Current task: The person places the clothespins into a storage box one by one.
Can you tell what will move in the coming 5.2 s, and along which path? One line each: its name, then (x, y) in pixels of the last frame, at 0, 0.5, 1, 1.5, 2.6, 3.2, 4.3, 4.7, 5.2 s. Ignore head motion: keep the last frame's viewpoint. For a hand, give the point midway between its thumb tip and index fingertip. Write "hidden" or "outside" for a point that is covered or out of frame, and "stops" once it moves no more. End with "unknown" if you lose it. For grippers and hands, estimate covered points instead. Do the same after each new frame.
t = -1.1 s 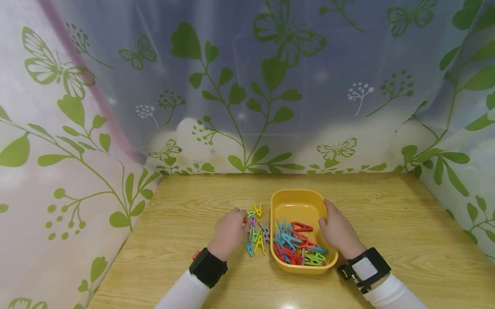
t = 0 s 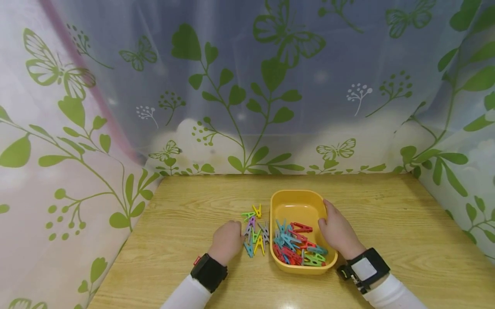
gray clothespin: (248, 229) (248, 229) (247, 222) (274, 227) (297, 247) stops
blue clothespin: (249, 248) (249, 248) (249, 248) (249, 248) (249, 248) (249, 248) (249, 248) (247, 250) (250, 236)
left hand: (243, 233) (241, 233) (242, 225) (265, 230) (286, 243) (266, 226) (240, 241) (240, 243) (243, 232)

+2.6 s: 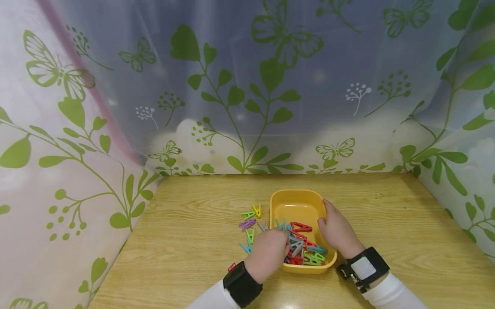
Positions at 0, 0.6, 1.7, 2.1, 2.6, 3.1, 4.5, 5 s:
blue clothespin: (246, 248) (246, 248) (246, 248) (247, 249) (250, 235) (279, 232) (298, 244) (312, 252)
left hand: (286, 243) (265, 225) (240, 241) (240, 243) (243, 232) (269, 229) (288, 240) (283, 235)

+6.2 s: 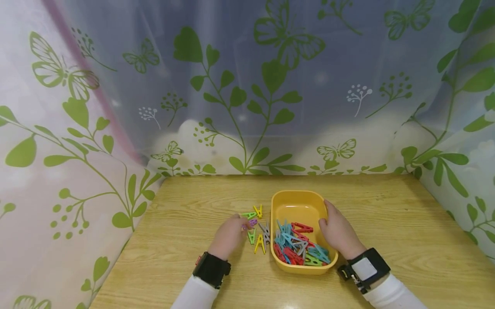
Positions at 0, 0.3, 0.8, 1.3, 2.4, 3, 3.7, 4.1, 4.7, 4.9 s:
green clothespin: (251, 237) (251, 237) (250, 238) (252, 226) (291, 243) (289, 247) stops
left hand: (249, 228) (248, 231) (246, 233) (248, 225) (283, 241) (286, 242) (259, 223) (255, 229) (255, 236) (257, 240)

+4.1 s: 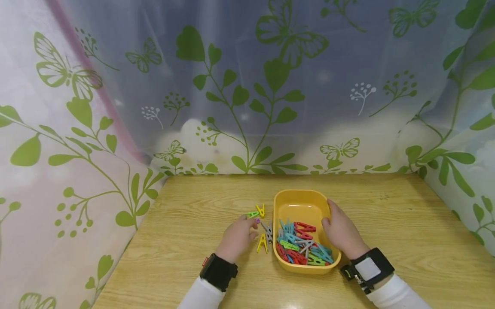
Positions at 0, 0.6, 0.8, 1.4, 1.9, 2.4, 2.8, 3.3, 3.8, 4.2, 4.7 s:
yellow clothespin: (262, 243) (262, 243) (264, 243) (263, 241) (276, 230) (291, 245) (293, 244) stops
left hand: (257, 228) (258, 236) (259, 239) (256, 235) (268, 227) (283, 240) (285, 242) (267, 229) (263, 237) (264, 240) (263, 241)

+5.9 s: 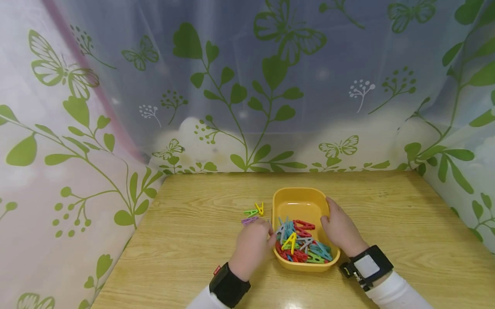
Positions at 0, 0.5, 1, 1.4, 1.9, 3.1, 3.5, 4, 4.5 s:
gray clothespin: (281, 229) (289, 239) stops
gray clothespin: (265, 225) (265, 225) (265, 225) (265, 225) (265, 225) (268, 227) (267, 229) (265, 220) (267, 213)
left hand: (271, 233) (278, 238) (277, 237) (270, 225) (255, 218) (261, 223) (261, 225) (259, 218) (263, 210)

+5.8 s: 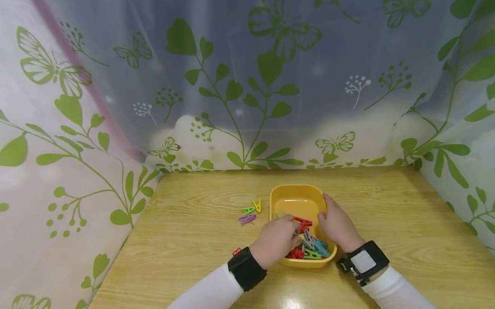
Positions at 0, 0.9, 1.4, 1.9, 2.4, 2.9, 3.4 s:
purple clothespin: (247, 219) (247, 219) (248, 218) (248, 219) (248, 215) (261, 205) (283, 220)
left hand: (296, 233) (246, 214) (243, 219) (242, 220) (241, 216) (254, 209) (273, 222)

